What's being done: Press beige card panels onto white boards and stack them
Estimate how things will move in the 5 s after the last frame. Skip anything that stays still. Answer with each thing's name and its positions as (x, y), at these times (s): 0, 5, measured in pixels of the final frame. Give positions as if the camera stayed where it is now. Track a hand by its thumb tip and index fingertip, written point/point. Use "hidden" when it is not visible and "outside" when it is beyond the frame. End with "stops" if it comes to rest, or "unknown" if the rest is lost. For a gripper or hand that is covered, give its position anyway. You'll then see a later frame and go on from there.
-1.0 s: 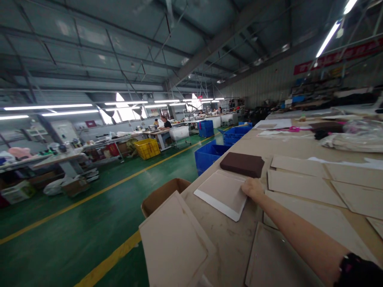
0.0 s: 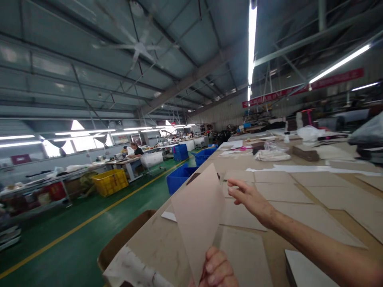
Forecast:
beige card panel: (199, 217) outside
left hand: (207, 260)/(208, 263) outside/(287, 264)
right hand: (230, 188)/(227, 181) outside

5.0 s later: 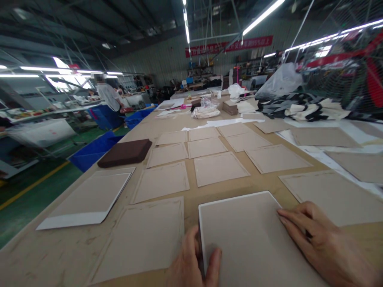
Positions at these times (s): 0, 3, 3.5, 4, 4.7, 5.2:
beige card panel: (251, 243) (83, 212) (80, 212) (76, 213) stops
beige card panel: (144, 239) (144, 239) (144, 239) (144, 239) (155, 239) (129, 258)
white board: (248, 239) (78, 223) (75, 222) (71, 221) stops
left hand: (210, 248)/(196, 227) (35, 226)/(46, 222) unknown

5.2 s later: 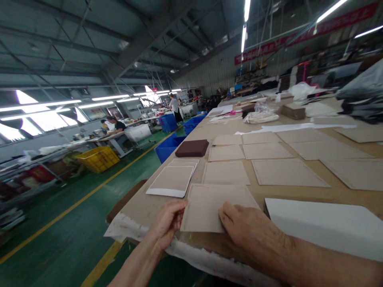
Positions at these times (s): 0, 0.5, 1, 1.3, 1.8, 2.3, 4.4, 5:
beige card panel: (218, 207) (262, 161) (264, 177) (295, 209) (355, 269) (350, 262) (330, 250) (327, 241)
left hand: (190, 201)/(188, 207) (205, 200)/(205, 196) (223, 193)/(222, 200) (238, 204)/(236, 214) (281, 237)/(269, 226) (291, 238)/(278, 224) (281, 225)/(265, 209) (315, 263)/(312, 240)
right hand: (231, 233)/(226, 223) (279, 175)/(282, 198) (374, 175)/(316, 172) (367, 184)/(347, 165) outside outside outside/(382, 233) (353, 249)/(329, 230)

